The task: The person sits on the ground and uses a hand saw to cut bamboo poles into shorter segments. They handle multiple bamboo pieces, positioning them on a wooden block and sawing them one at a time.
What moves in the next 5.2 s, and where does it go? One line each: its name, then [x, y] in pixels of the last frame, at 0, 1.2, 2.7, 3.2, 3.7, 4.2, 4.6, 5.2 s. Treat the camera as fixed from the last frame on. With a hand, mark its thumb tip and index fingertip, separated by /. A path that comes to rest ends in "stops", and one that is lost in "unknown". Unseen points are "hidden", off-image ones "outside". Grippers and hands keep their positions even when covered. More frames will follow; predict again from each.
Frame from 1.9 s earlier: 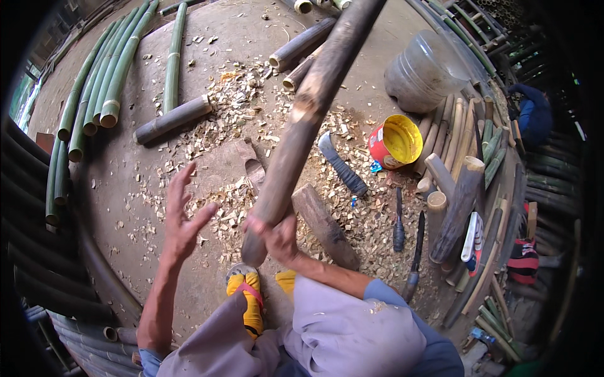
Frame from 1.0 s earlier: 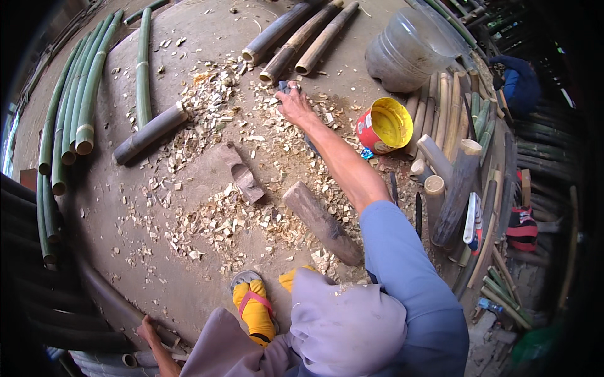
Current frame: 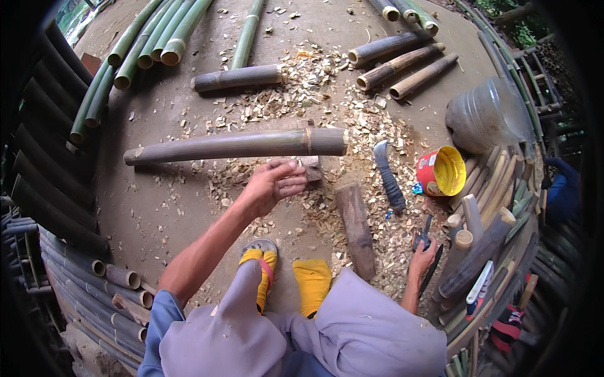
long dark gray bamboo pole: [236, 145] [256, 166] [220, 174] [221, 172] [221, 170] [222, 174] [229, 174] [253, 166]
hand saw with red and white handle: [480, 287] [480, 287] hidden hidden [506, 133] [494, 132] [469, 145] [405, 194]
thick wooden mallet: [356, 229] [354, 230] [344, 214] [344, 214] [344, 214] [344, 214] [344, 214] [358, 235]
left hand: [289, 165]/[289, 160] [240, 183]/[244, 152] [264, 183]/[257, 153] [267, 178]/[259, 154] [267, 179]/[265, 165] [268, 180]/[264, 168] [264, 182]/[257, 158] [356, 227]/[356, 187]
right hand: [423, 241]/[429, 236] [347, 273]/[371, 252] [435, 233]/[452, 220] [419, 208]/[434, 194] [423, 192]/[436, 181] [429, 185]/[443, 177] [466, 225]/[478, 219] [408, 273]/[415, 258]

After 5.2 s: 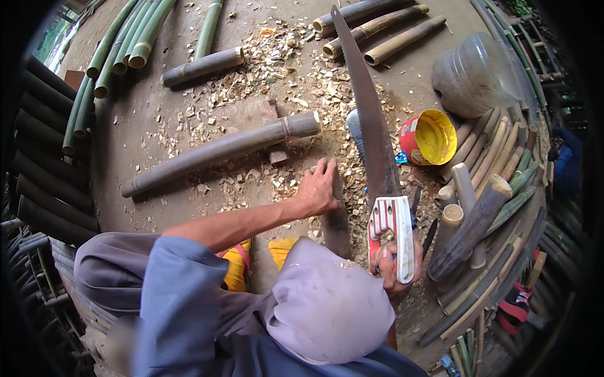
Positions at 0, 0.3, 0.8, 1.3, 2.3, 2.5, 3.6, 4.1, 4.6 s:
long dark gray bamboo pole: [222, 150] [222, 150] [227, 152] [231, 150] [230, 151] [229, 151] [230, 148] [228, 147] [226, 65]
hand saw with red and white handle: [380, 165] [376, 158] [335, 161] [335, 170] [337, 176] [324, 146] [336, 183] [351, 134] [374, 144]
thick wooden mallet: [333, 212] [350, 235] stops
left hand: [335, 204]/[333, 161] [327, 188]/[330, 161] [292, 140]/[285, 112] [309, 121]/[294, 117] [310, 122]/[296, 118] [307, 124]/[293, 117] [292, 135]/[291, 116] [294, 134]/[295, 104] [199, 125]/[193, 100]
right hand: [385, 254]/[395, 237] [380, 247]/[391, 229] [351, 237]/[365, 215] [355, 256]/[368, 237] [358, 256]/[368, 238] [347, 227]/[353, 210] [354, 264]/[360, 253] [371, 228]/[376, 216] [387, 223]/[387, 222]

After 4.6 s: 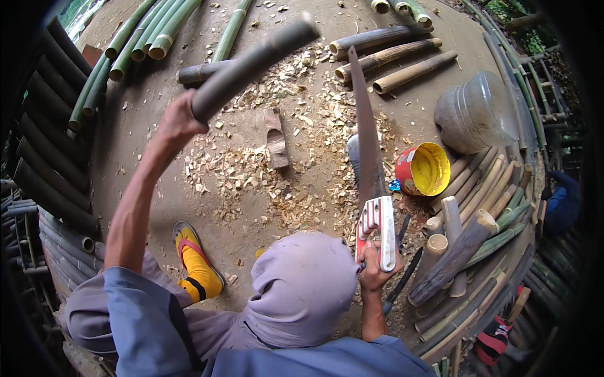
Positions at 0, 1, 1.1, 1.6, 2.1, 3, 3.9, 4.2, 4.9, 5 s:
long dark gray bamboo pole: [241, 72] [217, 158] [216, 158] [217, 157] [225, 156] [221, 156] [221, 156] stops
hand saw with red and white handle: [370, 170] [320, 163] [316, 162] [310, 167] [310, 171] [308, 166] [308, 164] [310, 177] [303, 134] [299, 129]
left hand: [206, 127]/[204, 101] [224, 166]/[207, 156] [263, 157]/[250, 133] [290, 147]/[283, 125] [296, 139]/[283, 127] [297, 139]/[283, 128] [286, 153]/[284, 128] [285, 149]/[282, 124] stops
right hand: [373, 245]/[373, 244] [340, 238]/[343, 234] [336, 236]/[339, 230] [325, 242]/[332, 230] [323, 253]/[331, 236] [324, 241]/[330, 234] [324, 239]/[329, 231] [324, 257]/[330, 250] [316, 208]/[319, 199] [309, 194]/[314, 182]

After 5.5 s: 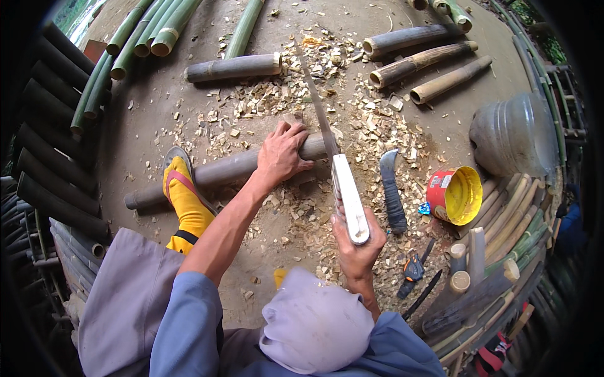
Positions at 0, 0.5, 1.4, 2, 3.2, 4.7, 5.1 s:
long dark gray bamboo pole: [229, 169] [236, 170] [305, 131] [384, 178] [450, 72] [439, 49] [433, 33]
hand saw with red and white handle: [332, 151] [484, 232] [443, 333] [437, 357] hidden hidden hidden
mottled brown bamboo segment: [423, 60] [423, 60] [423, 60] [423, 60] [423, 60] [416, 23] [398, 8]
dark blue-gray bamboo segment: [412, 39] [412, 39] [412, 39] [412, 39] [412, 39] [409, 8] outside
tan and gray bamboo segment: [452, 79] [452, 79] [452, 79] [452, 79] [452, 79] [430, 35] [414, 21]
left hand: [309, 164]/[305, 133] [303, 157]/[302, 130] [244, 173]/[244, 140] [431, 169]/[407, 147] [349, 91]/[338, 71] [386, 20]/[365, 7] [391, 3]/outside
right hand: [337, 218]/[345, 217] [416, 304]/[429, 299] [425, 334]/[435, 334] [336, 278]/[367, 240] [389, 86]/[408, 76] [395, 56]/[430, 62] [400, 26]/[433, 37]

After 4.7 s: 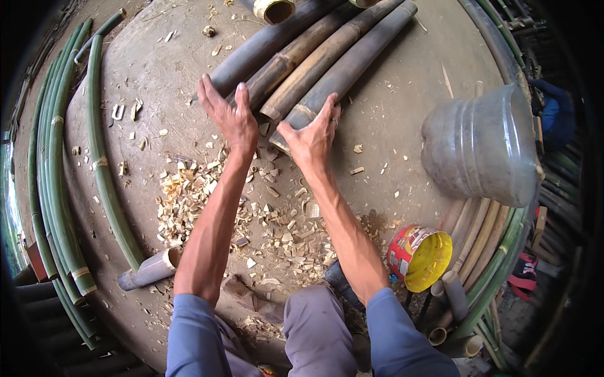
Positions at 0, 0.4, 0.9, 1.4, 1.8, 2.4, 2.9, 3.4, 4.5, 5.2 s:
long dark gray bamboo pole: [344, 74] [324, 35] [318, 28] [333, 16] stops
mottled brown bamboo segment: [288, 58] [251, 35] [241, 27] stops
dark blue-gray bamboo segment: [262, 45] [233, 21] [224, 19] stops
tan and gray bamboo segment: [321, 57] [286, 34] [274, 30] stops
left hand: [242, 83]/[203, 76] [239, 27]/[211, 19] [215, 113]/[211, 85] [142, 253]/[115, 234] [161, 271]/[146, 244] [158, 270]/[147, 244] [157, 266]/[149, 242] [160, 261]/[136, 233] [163, 265]/[149, 248] [125, 266]/[123, 255]
right hand: [284, 123]/[337, 95] [270, 57]/[325, 38] [283, 76]/[311, 51] [230, 310]/[225, 289] [248, 305]/[243, 281] [241, 293]/[226, 285] [242, 291]/[228, 283] [240, 287]/[227, 279] [238, 284]/[225, 277] [239, 282]/[225, 276]

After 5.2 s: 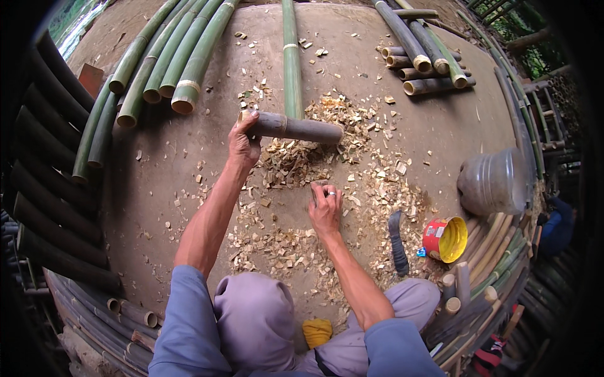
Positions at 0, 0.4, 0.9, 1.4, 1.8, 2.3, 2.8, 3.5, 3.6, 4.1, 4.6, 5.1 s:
green bamboo pole with dark crosspieces: [291, 48] [289, 44] [271, 62] [220, 174] [228, 204] [240, 210] [226, 270] [205, 277] [204, 274] [189, 278] [204, 213] [347, 121]
left hand: [256, 114]/[252, 111] [237, 107]/[242, 106] [197, 144]/[203, 142] [124, 246]/[135, 241] [166, 239]/[154, 224] [204, 274]/[194, 252] [170, 314]/[163, 295] [160, 312]/[153, 298] [160, 311]/[153, 296] [129, 302]/[125, 287] [76, 149]/[86, 121] [302, 234]/[311, 218]
right hand: [315, 201]/[314, 185] [315, 200]/[314, 186] [319, 192]/[315, 182] [317, 194]/[319, 181] [309, 207]/[310, 195] [368, 164]/[404, 132] [340, 223]/[339, 195] [309, 228]/[323, 198] [310, 225]/[324, 197] [341, 224]/[343, 202] [357, 284]/[348, 275] [381, 276]/[372, 268]

